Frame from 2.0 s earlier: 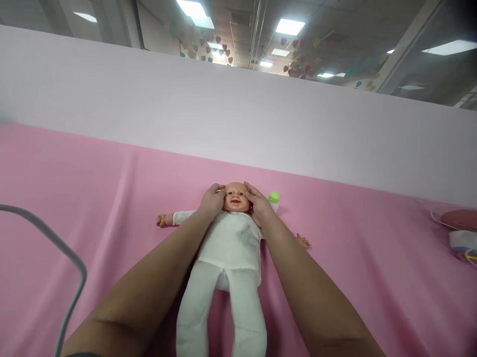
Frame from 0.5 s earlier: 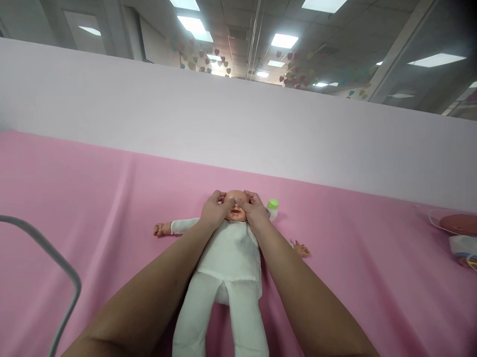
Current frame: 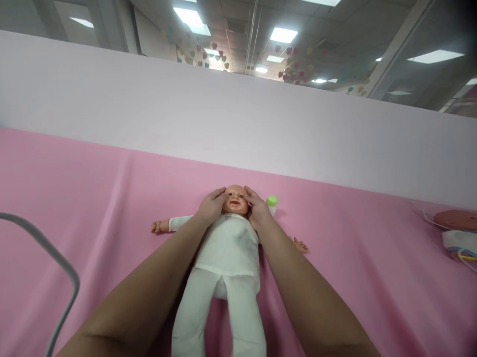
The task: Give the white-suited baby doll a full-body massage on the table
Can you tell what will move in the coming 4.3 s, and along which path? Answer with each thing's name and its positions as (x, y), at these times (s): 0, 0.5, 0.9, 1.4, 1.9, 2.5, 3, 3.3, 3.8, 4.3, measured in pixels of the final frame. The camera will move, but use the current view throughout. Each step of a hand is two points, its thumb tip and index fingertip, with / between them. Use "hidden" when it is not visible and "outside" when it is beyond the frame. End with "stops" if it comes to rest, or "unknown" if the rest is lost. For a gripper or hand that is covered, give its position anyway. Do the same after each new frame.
left hand: (229, 194)/(228, 189) (237, 205)/(230, 188) (233, 205)/(228, 187) (232, 203)/(225, 189) (230, 199)/(225, 190) (234, 206)/(225, 191) (227, 197)/(225, 190) (236, 207)/(227, 191) (230, 201)/(225, 190) (226, 196)/(225, 190)
right hand: (243, 194)/(246, 186) (235, 205)/(248, 186) (233, 207)/(248, 188) (238, 204)/(247, 187) (243, 199)/(245, 188) (236, 205)/(247, 188) (246, 197)/(247, 188) (233, 207)/(246, 188) (239, 200)/(245, 188) (239, 199)/(244, 189)

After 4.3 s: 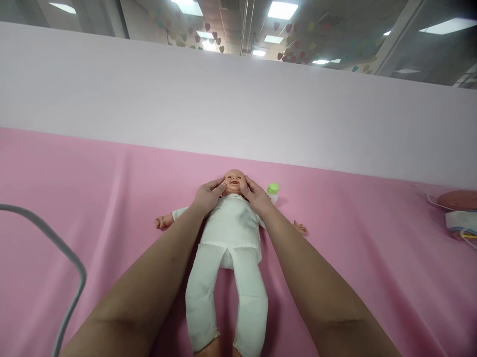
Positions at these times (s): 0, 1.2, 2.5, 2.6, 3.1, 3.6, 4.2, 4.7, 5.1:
left hand: (226, 183)/(225, 179) (228, 184)/(225, 178) (231, 190)/(224, 178) (233, 192)/(225, 179) (227, 186)/(224, 178) (230, 188)/(224, 179) (228, 188)/(224, 178) (221, 185)/(224, 178) (222, 179)/(225, 177)

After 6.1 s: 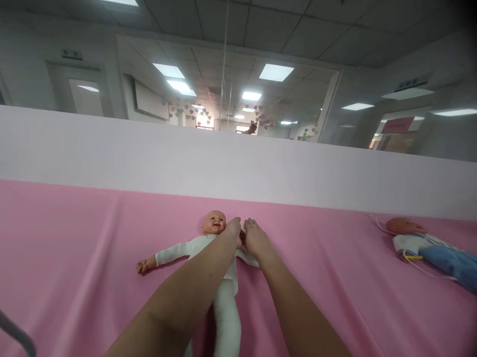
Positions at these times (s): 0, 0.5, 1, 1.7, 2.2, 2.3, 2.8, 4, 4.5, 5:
left hand: (244, 218)/(248, 224) (225, 220)/(232, 228) (180, 235)/(201, 238) (186, 238)/(212, 241) (167, 232)/(193, 235) (173, 234)/(198, 236) (179, 234)/(201, 236) (196, 245)/(198, 240) (204, 250)/(203, 244) (230, 327)/(233, 278)
right hand: (249, 239)/(247, 223) (242, 231)/(238, 221) (182, 287)/(191, 248) (172, 302)/(187, 252) (157, 328)/(170, 269) (156, 326)/(170, 269) (182, 289)/(195, 249) (202, 315)/(197, 286) (217, 265)/(219, 244) (228, 264)/(231, 244)

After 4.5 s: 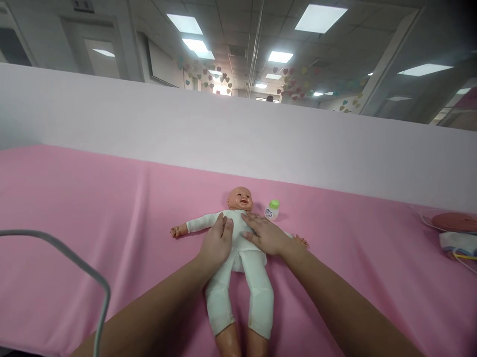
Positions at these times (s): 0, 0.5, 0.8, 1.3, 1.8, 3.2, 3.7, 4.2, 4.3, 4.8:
left hand: (232, 220)/(228, 214) (264, 290)/(262, 248) (252, 246)/(254, 227) (226, 224)/(226, 214) (221, 229)/(222, 215) (237, 226)/(237, 213) (230, 221)/(229, 209) (233, 225)/(232, 212) (234, 225)/(232, 212) (246, 325)/(263, 278)
right hand: (243, 235)/(243, 216) (252, 235)/(254, 217) (252, 235)/(253, 217) (258, 232)/(250, 220) (240, 250)/(231, 228) (254, 236)/(250, 225) (252, 286)/(239, 243) (244, 237)/(244, 214) (248, 236)/(249, 215) unknown

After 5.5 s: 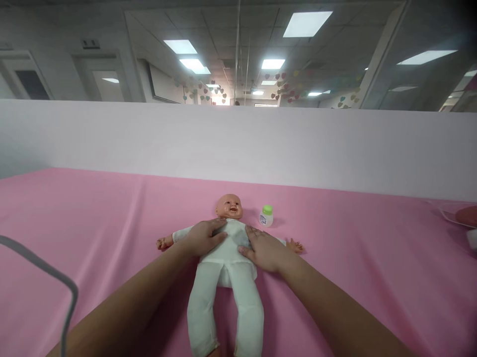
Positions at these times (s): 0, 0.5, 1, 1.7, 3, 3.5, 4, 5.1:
left hand: (227, 235)/(228, 221) (221, 229)/(222, 221) (221, 231)/(223, 221) (170, 244)/(174, 228) (176, 227)/(176, 224) (175, 227)/(175, 224) unknown
right hand: (240, 248)/(246, 227) (216, 338)/(202, 279) (240, 238)/(242, 224) (289, 247)/(289, 234) (294, 236)/(292, 238) (294, 231)/(292, 234) (290, 237)/(292, 239) (291, 235)/(289, 241)

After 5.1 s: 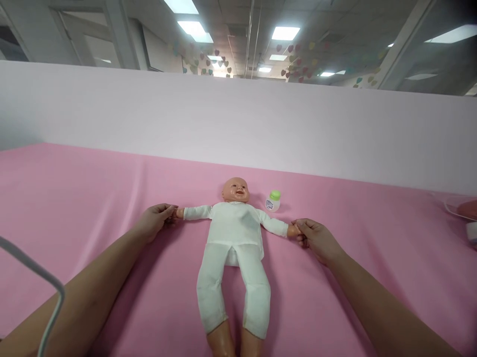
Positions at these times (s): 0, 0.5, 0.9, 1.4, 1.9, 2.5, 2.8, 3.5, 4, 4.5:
right hand: (296, 221)/(292, 226) (296, 226)/(291, 224) (294, 230)/(292, 229) (296, 223)/(290, 224) (294, 232)/(292, 232) (294, 232)/(288, 226) (291, 232)/(291, 234) (293, 233)/(290, 229) (292, 225)/(293, 234) (294, 231)/(289, 229)

